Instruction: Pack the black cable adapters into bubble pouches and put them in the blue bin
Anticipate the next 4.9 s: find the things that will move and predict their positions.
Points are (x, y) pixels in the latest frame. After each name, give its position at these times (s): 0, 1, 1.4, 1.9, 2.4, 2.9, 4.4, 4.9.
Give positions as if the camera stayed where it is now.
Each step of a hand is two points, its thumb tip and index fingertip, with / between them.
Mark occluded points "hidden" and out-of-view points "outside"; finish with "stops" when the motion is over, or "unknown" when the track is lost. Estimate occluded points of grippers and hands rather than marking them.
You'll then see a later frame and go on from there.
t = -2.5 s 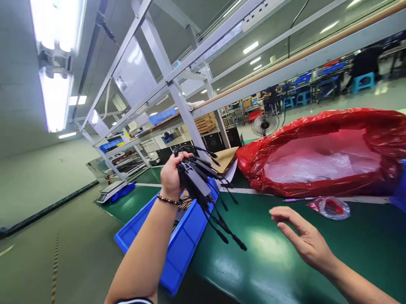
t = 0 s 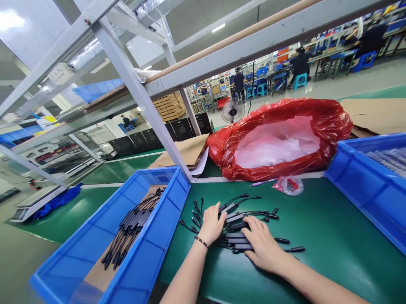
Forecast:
bundle of black cable adapters: (233, 230) (231, 222) (233, 219) (224, 205) (229, 196) (225, 196) stops
bundle of black cable adapters: (136, 219) (136, 219) (136, 219) (136, 219) (136, 219) (136, 219) (147, 218) (150, 217)
left hand: (226, 215)/(222, 204) (210, 199)/(215, 191) (219, 197)/(221, 189) (212, 191)/(213, 188) (225, 184)/(222, 178) (212, 183)/(209, 174) (155, 225)/(147, 208) (155, 225)/(147, 203)
right hand: (249, 250)/(243, 236) (237, 246)/(226, 204) (235, 241)/(227, 204) (227, 221)/(223, 190) (226, 210)/(220, 182) (227, 218)/(219, 188) unknown

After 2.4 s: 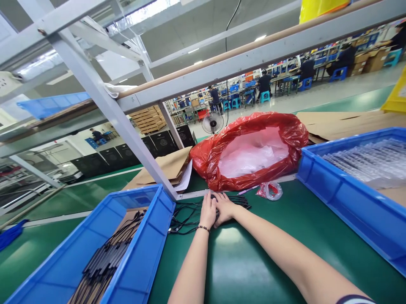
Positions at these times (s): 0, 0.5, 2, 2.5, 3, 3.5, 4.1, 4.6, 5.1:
bundle of black cable adapters: (108, 257) (108, 257) (112, 258) (118, 255) (51, 252) (235, 245) (252, 234) (260, 229) (232, 246)
left hand: (213, 198)/(209, 192) (199, 200)/(195, 190) (134, 263)/(123, 241) (134, 262)/(122, 235) (83, 258)/(64, 202) (234, 272)/(224, 197) (269, 262)/(235, 200) (253, 215)/(244, 197) (243, 272)/(218, 215)
right hand: (216, 227)/(208, 196) (218, 236)/(207, 203) unknown

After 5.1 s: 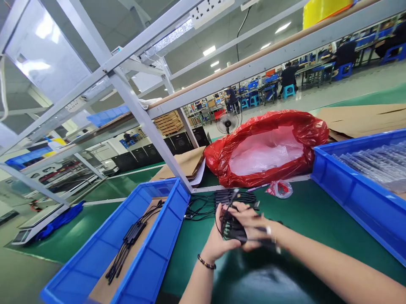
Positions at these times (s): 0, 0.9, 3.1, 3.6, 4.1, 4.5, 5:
bundle of black cable adapters: (233, 228) (226, 241) (226, 222) stops
bundle of black cable adapters: (134, 233) (134, 233) (120, 194) (193, 212) (242, 227) (244, 247) (233, 255)
left hand: (238, 244)/(223, 203) (192, 220)/(188, 220) (126, 203)/(119, 178) (212, 227)/(169, 182) (245, 232)/(229, 205) (193, 254)/(210, 222) (185, 227)/(178, 222)
right hand: (243, 248)/(225, 211) (235, 266)/(218, 223) unknown

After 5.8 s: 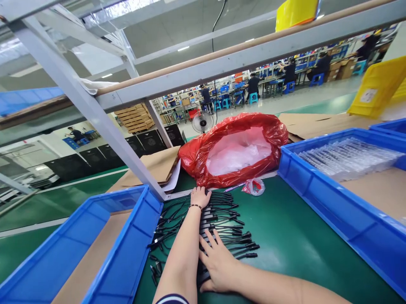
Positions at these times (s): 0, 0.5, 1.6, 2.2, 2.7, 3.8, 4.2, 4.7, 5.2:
left hand: (210, 191)/(205, 190) (219, 195)/(214, 187) (282, 279)/(273, 278) (281, 272)/(274, 277) (266, 244)/(268, 255) (244, 249)/(252, 239) (249, 247)/(254, 246) (249, 234)/(248, 235) (247, 233)/(242, 234)
right hand: (198, 292)/(191, 244) (205, 286)/(192, 245) (255, 191)/(256, 187) (259, 189)/(256, 189) (260, 190)/(257, 190) (259, 197)/(261, 197) (255, 204)/(255, 202) (249, 214)/(248, 211) (249, 223)/(249, 225)

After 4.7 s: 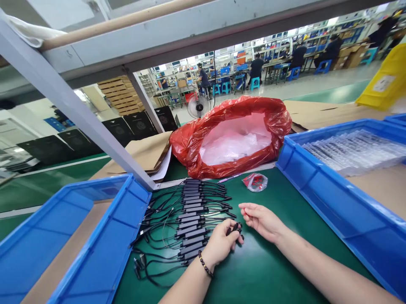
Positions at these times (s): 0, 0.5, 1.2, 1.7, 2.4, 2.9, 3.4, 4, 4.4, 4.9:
right hand: (243, 211)/(242, 207) (242, 221)/(242, 222) (238, 229)/(244, 235) (244, 219)/(243, 219) (240, 226)/(243, 230) (240, 230)/(245, 235) (245, 220)/(244, 213) (241, 224)/(243, 225) (237, 230)/(241, 235) (237, 235)/(242, 238)

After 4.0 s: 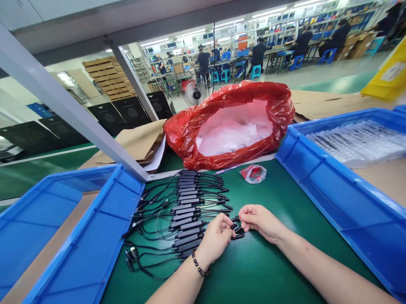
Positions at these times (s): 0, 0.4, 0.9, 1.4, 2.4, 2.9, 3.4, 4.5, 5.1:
left hand: (234, 230)/(232, 225) (237, 228)/(232, 227) (239, 231)/(233, 230) (227, 223)/(234, 221) (235, 227)/(238, 232) (240, 220)/(241, 222) (235, 217)/(235, 219) (234, 220)/(235, 220) (232, 219)/(232, 220)
right hand: (238, 217)/(240, 217) (233, 223)/(238, 228) (234, 228)/(239, 231) (242, 211)/(242, 207) (241, 208)/(242, 207) (240, 209)/(242, 210) (237, 214)/(240, 218) (241, 206)/(242, 207) (236, 215)/(238, 218)

